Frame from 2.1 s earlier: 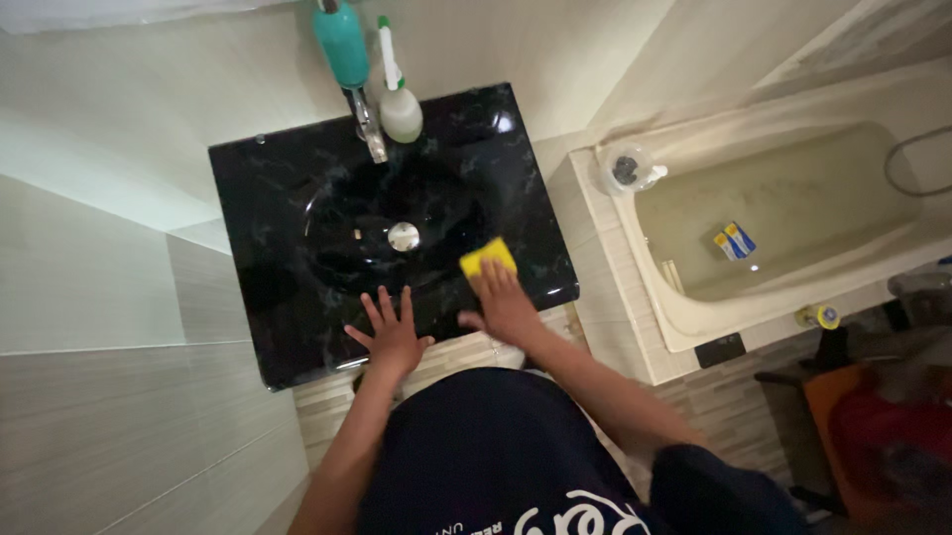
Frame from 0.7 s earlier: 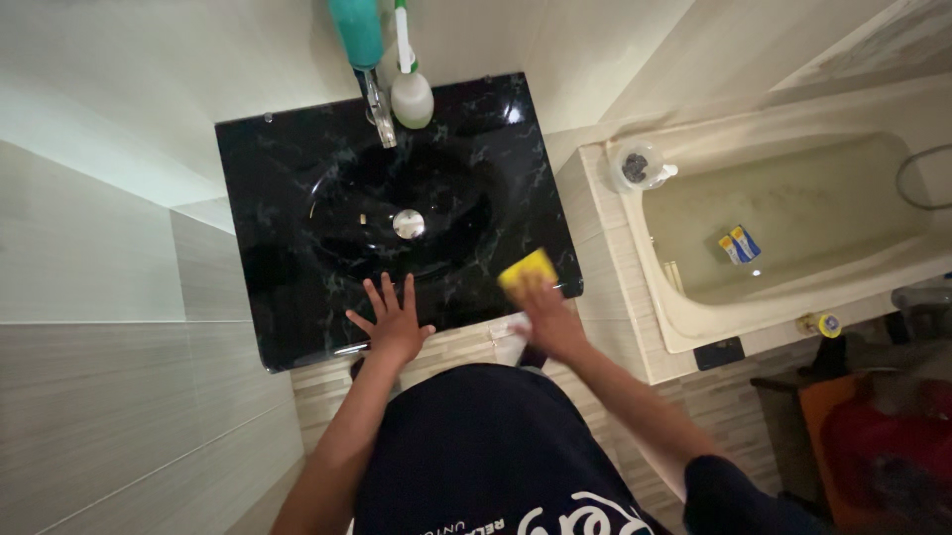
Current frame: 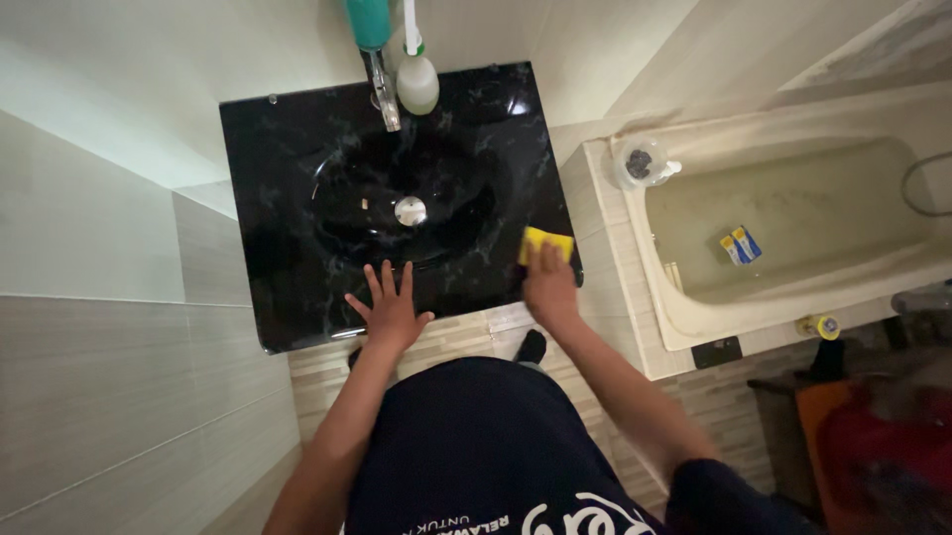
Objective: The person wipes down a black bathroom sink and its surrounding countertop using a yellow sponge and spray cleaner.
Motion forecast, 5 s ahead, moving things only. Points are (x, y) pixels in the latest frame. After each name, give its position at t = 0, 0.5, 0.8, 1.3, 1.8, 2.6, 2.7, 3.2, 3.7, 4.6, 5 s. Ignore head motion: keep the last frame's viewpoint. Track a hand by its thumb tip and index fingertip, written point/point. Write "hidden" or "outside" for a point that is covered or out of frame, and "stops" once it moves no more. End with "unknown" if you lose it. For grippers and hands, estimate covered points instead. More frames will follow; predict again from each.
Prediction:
yellow sponge: (546, 248) (437, 271) (420, 265) (421, 279) (432, 305) (378, 306) (384, 303) (389, 304) (465, 252) (415, 254) (499, 198)
left hand: (431, 318)/(405, 264) (445, 305)/(444, 273) (453, 294)/(426, 259) (457, 322)/(432, 275) (440, 342)/(442, 306) (393, 322)/(392, 314) (397, 317)/(395, 311) (394, 310)/(393, 296) (466, 258)/(470, 238) (424, 260)/(428, 244) (496, 215)/(501, 184)
right hand: (533, 279)/(535, 244) (496, 293)/(480, 263) (536, 276)/(550, 246) (532, 276)/(545, 245) (531, 281)/(546, 245) (528, 281)/(548, 246) (528, 282)/(548, 246) (525, 286)/(546, 245) (524, 286)/(547, 244) (518, 280)/(541, 235) (521, 280)/(543, 235)

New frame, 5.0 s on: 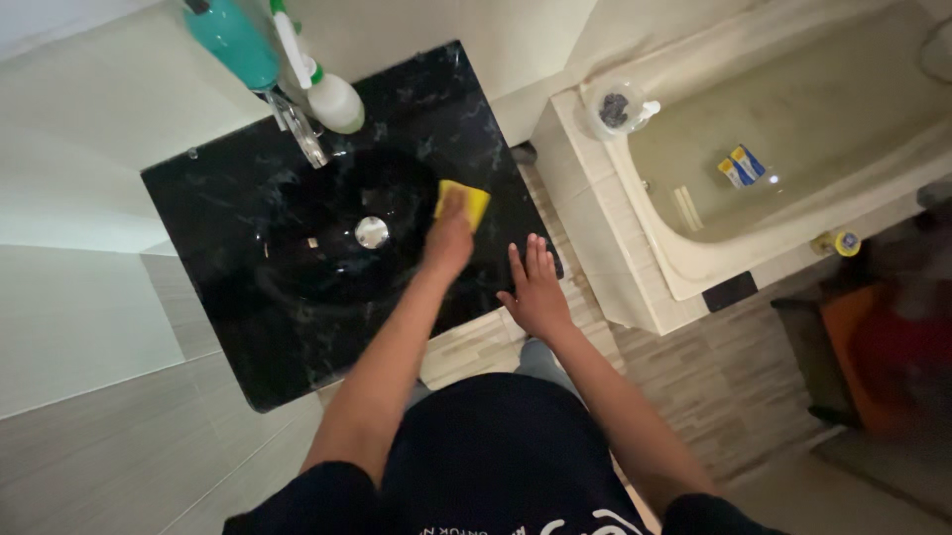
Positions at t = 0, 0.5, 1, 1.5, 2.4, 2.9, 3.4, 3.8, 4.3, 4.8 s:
yellow sponge: (461, 205) (408, 287) (411, 326) (510, 282) (462, 301) (307, 328) (435, 266) (295, 323) (445, 286) (491, 229)
left hand: (462, 224)/(460, 190) (407, 313)/(415, 278) (417, 349)/(428, 323) (511, 305)/(520, 287) (465, 314)/(474, 301) (326, 342)/(322, 318) (441, 280)/(439, 253) (322, 343)/(305, 313) (443, 324)/(439, 281) (404, 325)/(386, 296)
right hand: (500, 293)/(514, 242) (499, 291)/(514, 241) (507, 288)/(516, 243) (534, 265)/(529, 237) (526, 272)/(523, 245) (526, 278)/(523, 250) (526, 277)/(524, 249) (525, 279)/(524, 250) (460, 305)/(455, 269) (496, 247)/(489, 214)

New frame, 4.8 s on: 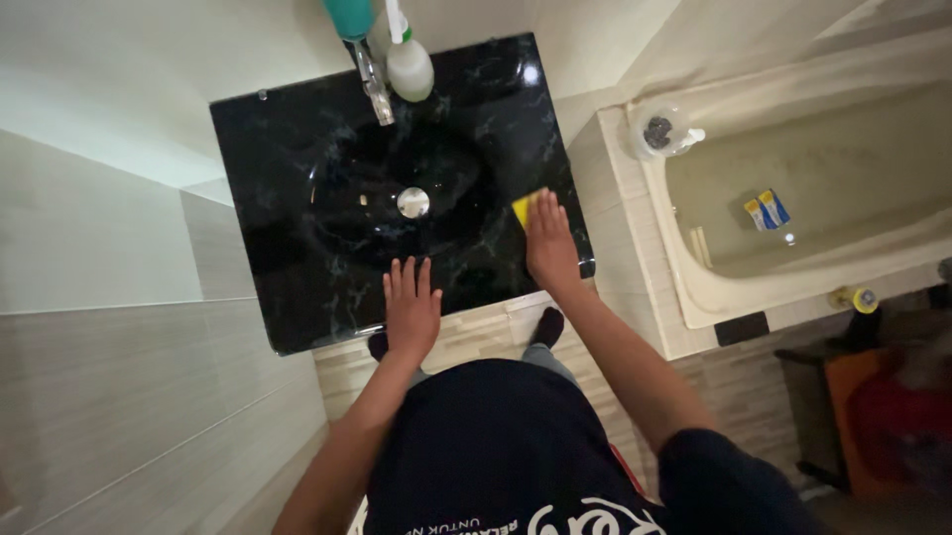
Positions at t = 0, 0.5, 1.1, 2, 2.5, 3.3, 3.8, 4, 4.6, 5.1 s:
yellow sponge: (533, 213) (532, 240) (493, 214) (494, 174) (554, 175) (511, 189) (546, 124) (503, 117) (466, 63) (504, 35)
left hand: (438, 291)/(424, 261) (428, 271)/(421, 259) (420, 261)/(418, 255) (418, 263)/(415, 254) (420, 262)/(417, 254) (422, 257)/(417, 252) (431, 255)/(418, 247) (429, 251)/(418, 244) stops
right hand: (534, 230)/(533, 198) (542, 266)/(530, 233) (492, 230)/(476, 206) (457, 215)/(475, 175) (513, 214)/(540, 170) (481, 233)/(499, 190) (498, 153)/(534, 115) (464, 154)/(492, 107) (465, 96)/(456, 61) (500, 75)/(491, 34)

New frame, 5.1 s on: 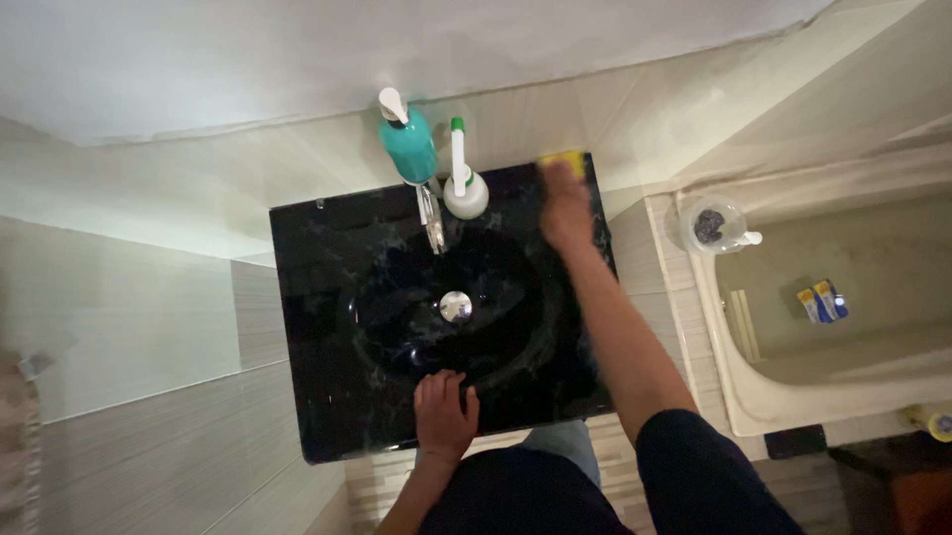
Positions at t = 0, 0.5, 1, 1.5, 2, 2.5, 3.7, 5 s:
yellow sponge: (561, 168) (585, 163) (516, 185) (501, 189) (506, 188) (528, 184) (594, 219) (621, 397)
right hand: (553, 203)/(547, 166) (572, 193)/(571, 159) (508, 214)/(501, 181) (504, 214)/(491, 182) (505, 214)/(494, 180) (524, 208)/(522, 176) (590, 232)/(600, 206) (590, 412)/(613, 388)

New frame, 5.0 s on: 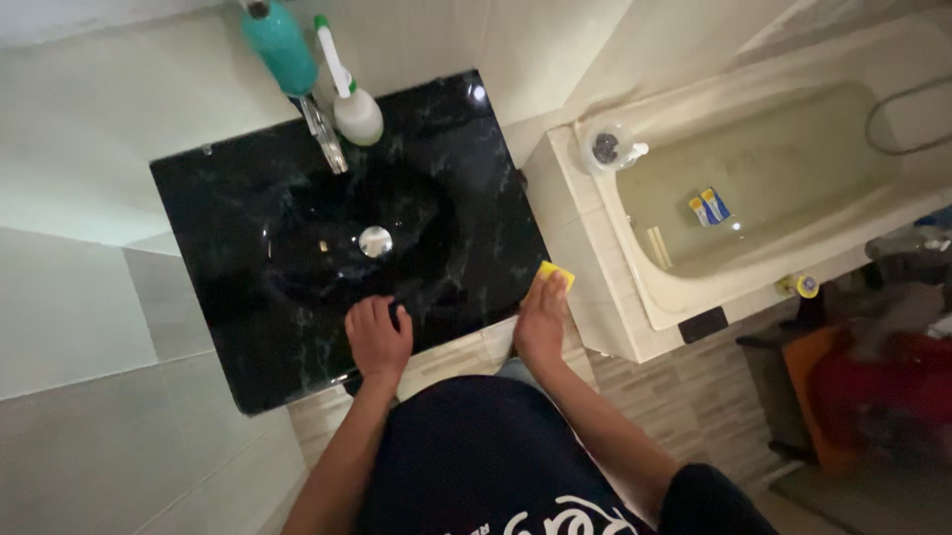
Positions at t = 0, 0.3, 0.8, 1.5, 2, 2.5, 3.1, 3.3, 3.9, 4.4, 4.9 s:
yellow sponge: (553, 281) (486, 315) (504, 308) (529, 280) (450, 256) (424, 284) (467, 265) (483, 291) (478, 270) (511, 261) (512, 294)
right hand: (528, 302)/(544, 275) (493, 343)/(479, 315) (513, 333)/(498, 304) (537, 306)/(521, 273) (465, 283)/(441, 262) (431, 308)/(416, 295) (477, 293)/(464, 265) (496, 321)/(480, 288) (490, 288)/(477, 274) (474, 295)/(497, 244) (491, 338)/(501, 285)

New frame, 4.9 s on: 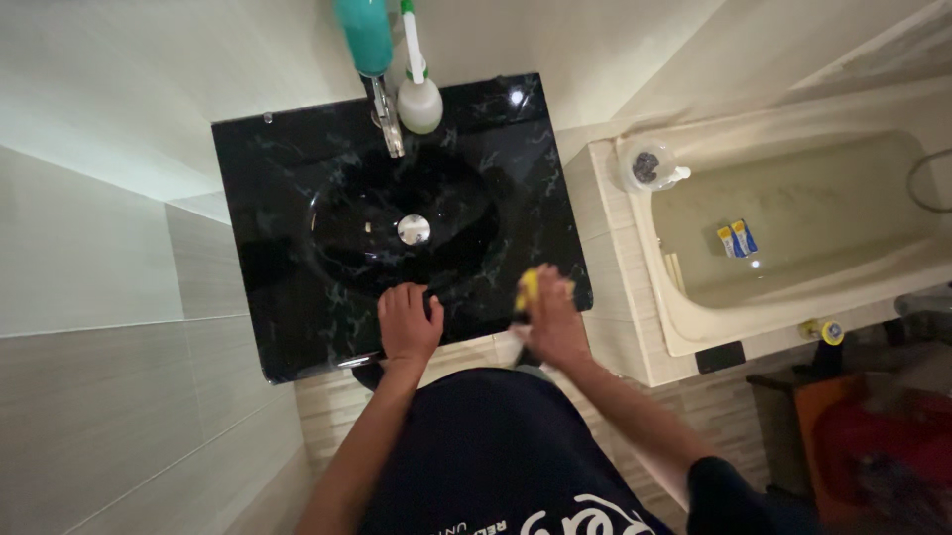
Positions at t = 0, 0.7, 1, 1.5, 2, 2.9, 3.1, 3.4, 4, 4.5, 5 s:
yellow sponge: (541, 291) (555, 237) (504, 273) (545, 232) (543, 208) (531, 220) (524, 170) (493, 157) (500, 155) (471, 122) (482, 91)
right hand: (516, 332)/(532, 281) (513, 262)/(548, 219) (470, 313)/(484, 261) (512, 257)/(530, 214) (492, 236)/(533, 199) (495, 253)/(516, 211) (488, 204)/(509, 165) (461, 198)/(479, 153) (466, 196)/(486, 148) (459, 164)/(455, 119) (473, 125)/(461, 83)

